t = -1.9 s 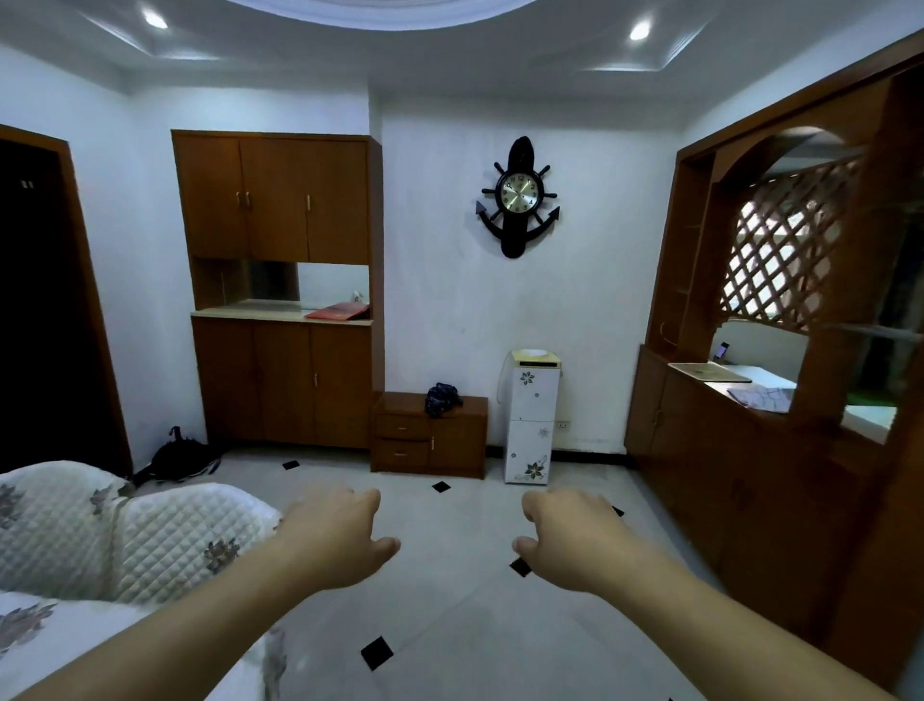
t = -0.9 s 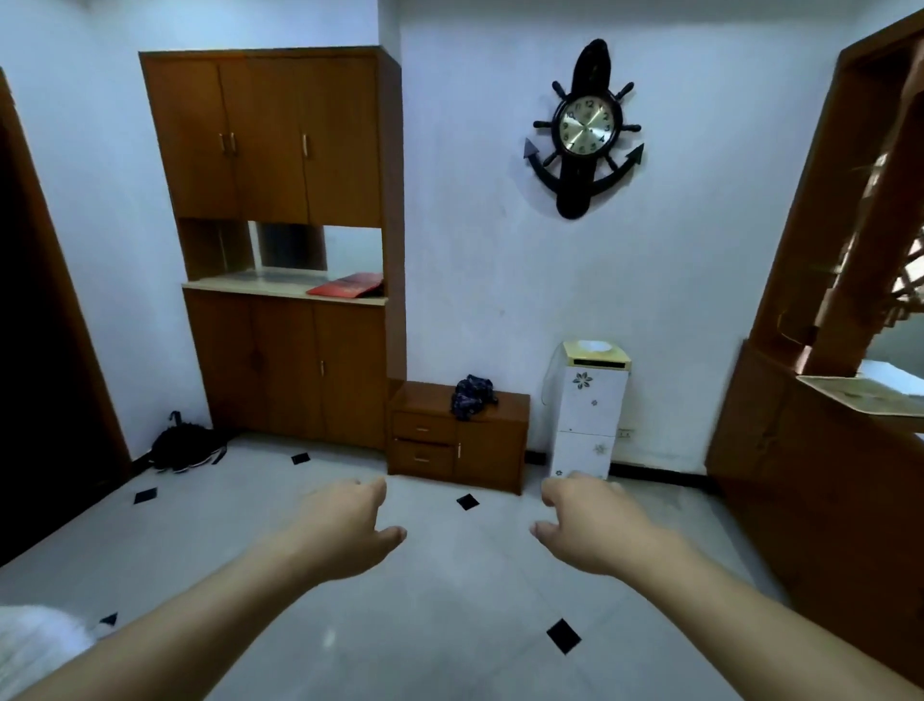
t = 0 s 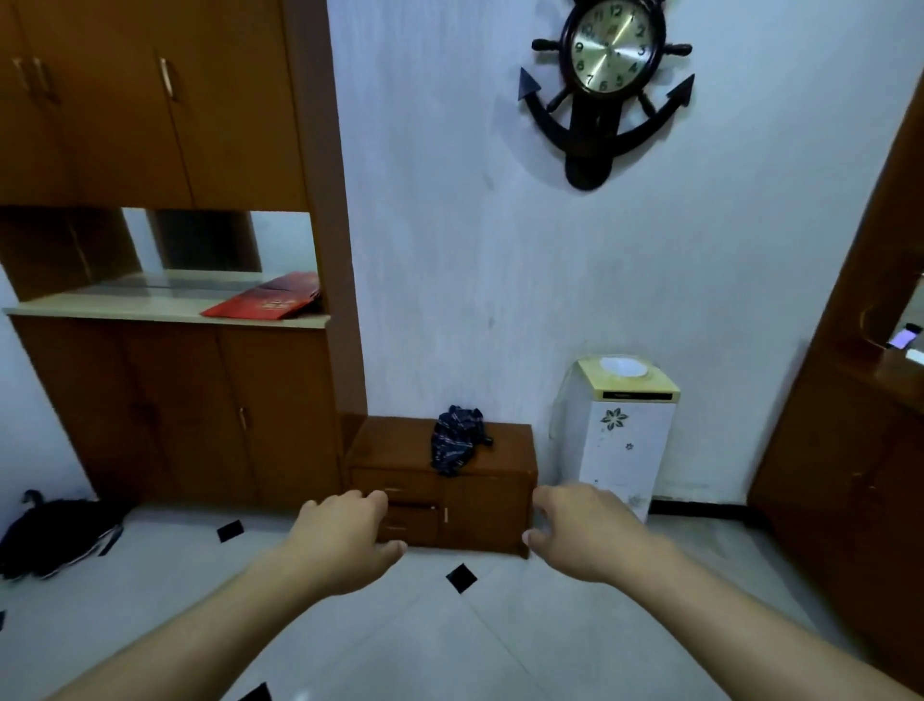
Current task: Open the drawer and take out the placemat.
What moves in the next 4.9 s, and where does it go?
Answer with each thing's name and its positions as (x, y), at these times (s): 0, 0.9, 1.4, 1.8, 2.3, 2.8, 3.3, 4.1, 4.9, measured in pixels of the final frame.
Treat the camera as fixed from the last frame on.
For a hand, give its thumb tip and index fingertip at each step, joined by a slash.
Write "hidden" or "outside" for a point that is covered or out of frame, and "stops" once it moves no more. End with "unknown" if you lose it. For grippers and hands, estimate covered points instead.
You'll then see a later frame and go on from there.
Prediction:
wooden drawer with brass handle: (409, 525) (409, 525) (409, 525) (409, 525) (394, 512) (394, 512) (391, 504) (384, 496) (382, 472)
left hand: (413, 536)/(390, 516) (367, 381)/(359, 378) (378, 402)/(373, 400) (384, 458)/(379, 456) (378, 499)/(375, 492) (377, 512)/(374, 500) (374, 519)/(372, 511) (361, 547)/(359, 541) (376, 538)/(359, 534)
right hand: (523, 528)/(544, 524) (400, 379)/(410, 380) (407, 399)/(413, 399) (404, 456)/(410, 458) (395, 499)/(404, 494) (396, 509)/(408, 498) (396, 518)/(406, 511) (391, 539)/(400, 541) (401, 529)/(414, 539)

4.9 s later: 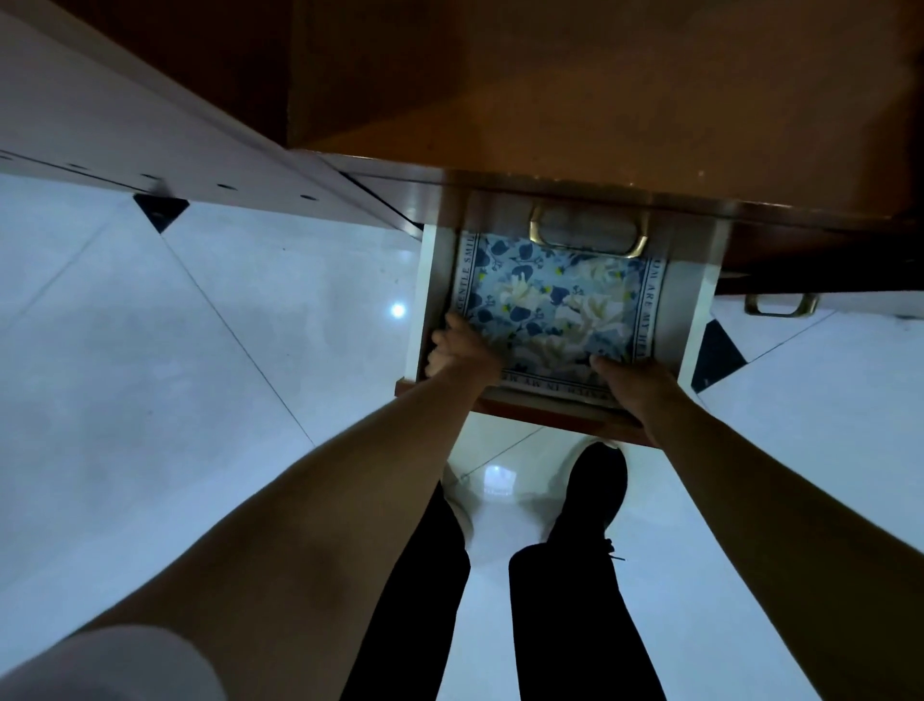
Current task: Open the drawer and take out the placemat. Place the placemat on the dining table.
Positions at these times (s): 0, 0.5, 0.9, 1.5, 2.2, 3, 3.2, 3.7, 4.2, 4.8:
blue floral placemat: (553, 311) (586, 301) (716, 302) (568, 493) hidden hidden hidden hidden hidden hidden
left hand: (507, 357)/(453, 323) (495, 315)/(475, 324) (456, 334)/(463, 326) (436, 388)/(427, 386) outside unknown
right hand: (591, 353)/(622, 353) (607, 359)/(635, 367) (641, 364)/(641, 401) (634, 415)/(640, 432) unknown

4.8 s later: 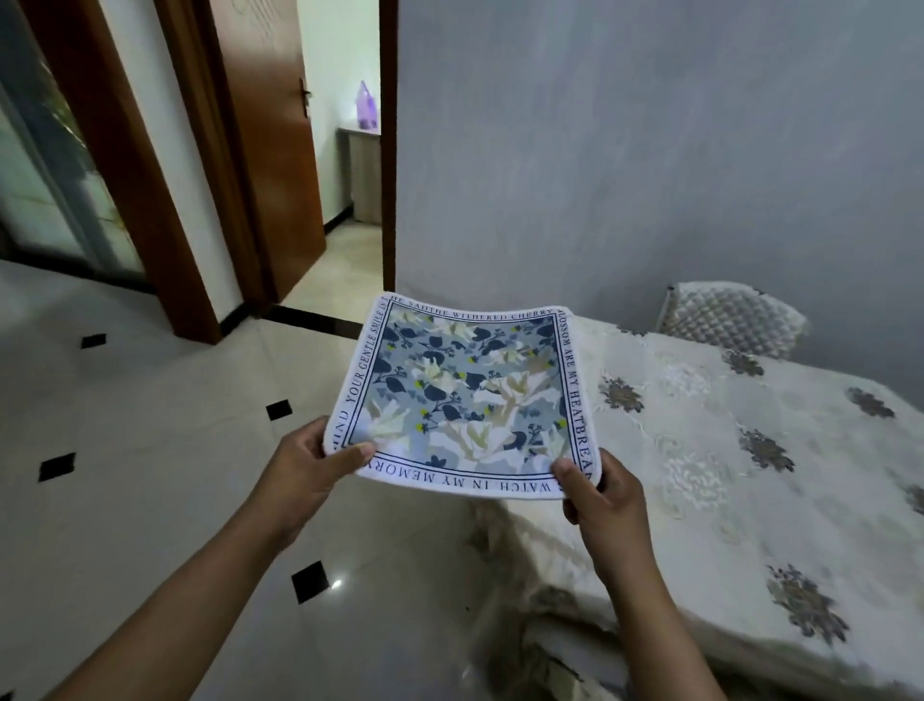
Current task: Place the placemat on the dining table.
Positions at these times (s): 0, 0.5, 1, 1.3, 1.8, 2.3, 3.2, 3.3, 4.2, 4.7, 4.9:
blue floral placemat: (465, 395) (486, 312) (529, 271) (558, 289) (583, 347) (567, 376) (557, 364) (557, 362) (579, 329) (577, 384) (577, 449)
left hand: (373, 448)/(372, 426) (414, 332)/(419, 318) (476, 278)/(478, 272) (507, 283)/(516, 279) (542, 321)/(549, 324) (527, 347)/(533, 348) (530, 335)/(530, 336) (529, 337)/(528, 326) (559, 310)/(555, 302) (560, 352)/(557, 350) (556, 405)/(547, 398)
right hand: (559, 463)/(568, 485) (537, 363)/(536, 373) (556, 310)/(555, 318) (559, 328)/(556, 337) (546, 393)/(547, 393) (525, 412)/(531, 412) (522, 404)/(524, 412) (523, 404)/(523, 413) (542, 391)/(530, 378) (518, 476)/(505, 451) (501, 577)/(473, 555)

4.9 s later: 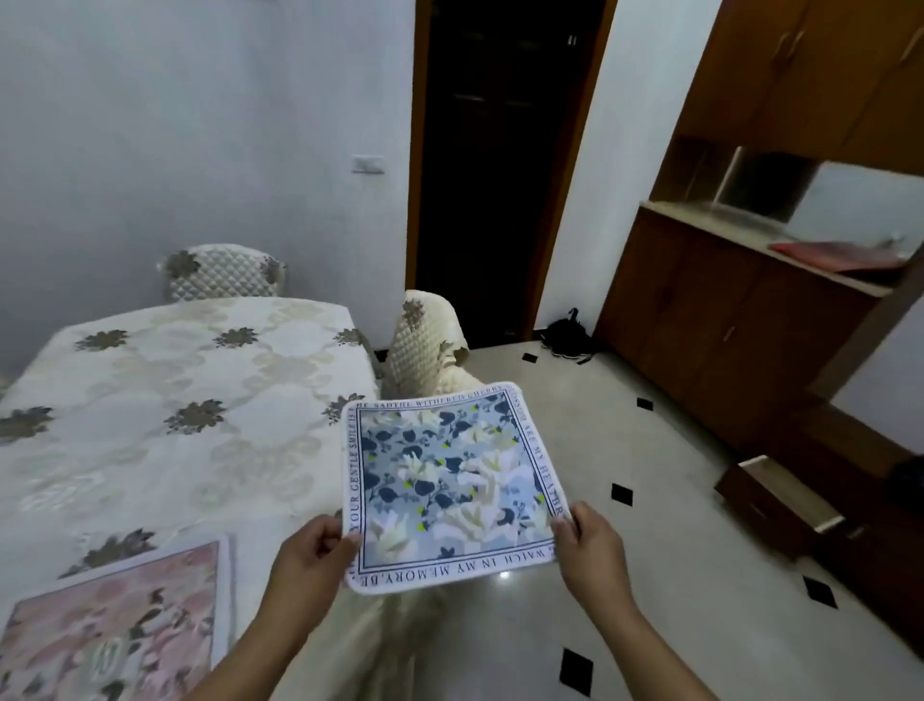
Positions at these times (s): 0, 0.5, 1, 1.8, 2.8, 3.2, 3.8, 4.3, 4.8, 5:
blue floral placemat: (448, 481) (489, 402) (502, 340) (415, 300) (318, 333) (311, 355) stops
left hand: (357, 541)/(350, 555) (427, 443)/(422, 457) (466, 367)/(472, 368) (430, 331)/(440, 331) (351, 345)/(358, 340) (344, 367)/(346, 368) (340, 346)/(322, 353) (345, 361)/(325, 371) (290, 356)/(269, 364) (287, 360)/(266, 368)
right hand: (561, 522)/(573, 542) (579, 425)/(592, 435) (571, 355)/(583, 359) (455, 278)/(460, 282) (337, 309)/(346, 302) (336, 328)/(343, 324) (339, 344)/(321, 348) (338, 336)/(319, 338) (286, 355)/(266, 359) (284, 357)/(263, 361)

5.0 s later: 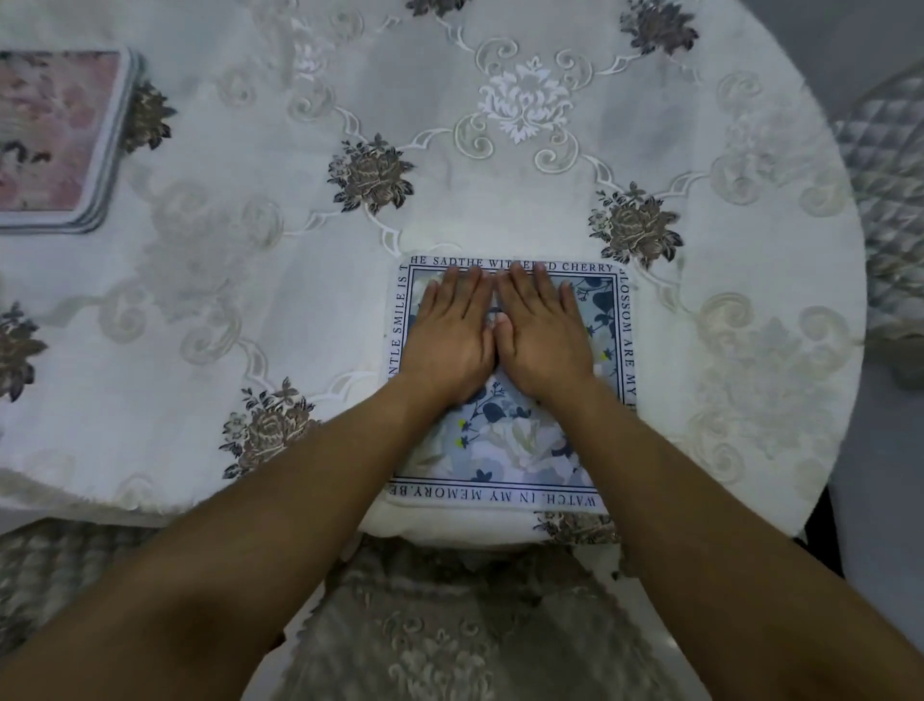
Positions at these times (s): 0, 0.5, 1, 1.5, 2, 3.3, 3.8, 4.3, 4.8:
left hand: (491, 322)/(481, 281) (447, 290)/(432, 247) (457, 444)/(421, 382) (343, 548)/(324, 522) outside outside outside outside outside
right hand: (501, 316)/(506, 274) (569, 304)/(581, 260) (577, 456)/(603, 400) (495, 503)/(519, 481) outside outside outside outside outside

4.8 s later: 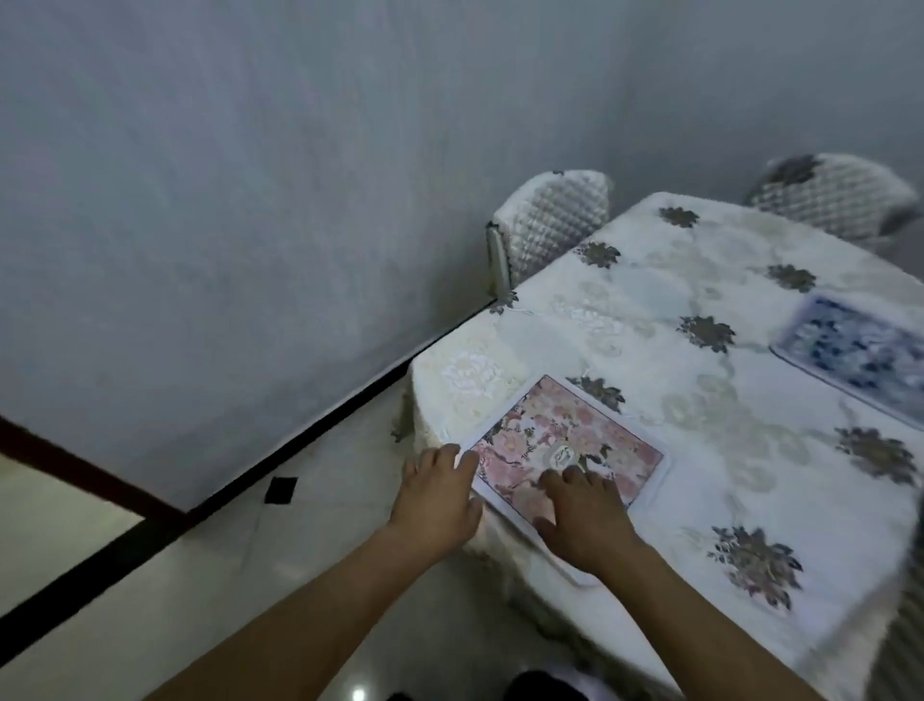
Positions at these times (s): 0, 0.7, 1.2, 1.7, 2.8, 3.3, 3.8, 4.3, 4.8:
pink floral placemat: (563, 460) (563, 460) (561, 461) (555, 460) outside outside outside outside outside
left hand: (478, 494)/(473, 453) (514, 453)/(525, 422) (509, 453)/(521, 423) (504, 417)/(512, 406) outside/(859, 692) outside outside outside outside
right hand: (532, 520)/(542, 483) (607, 500)/(617, 492) (587, 505)/(615, 502) (602, 516)/(618, 528) outside unknown

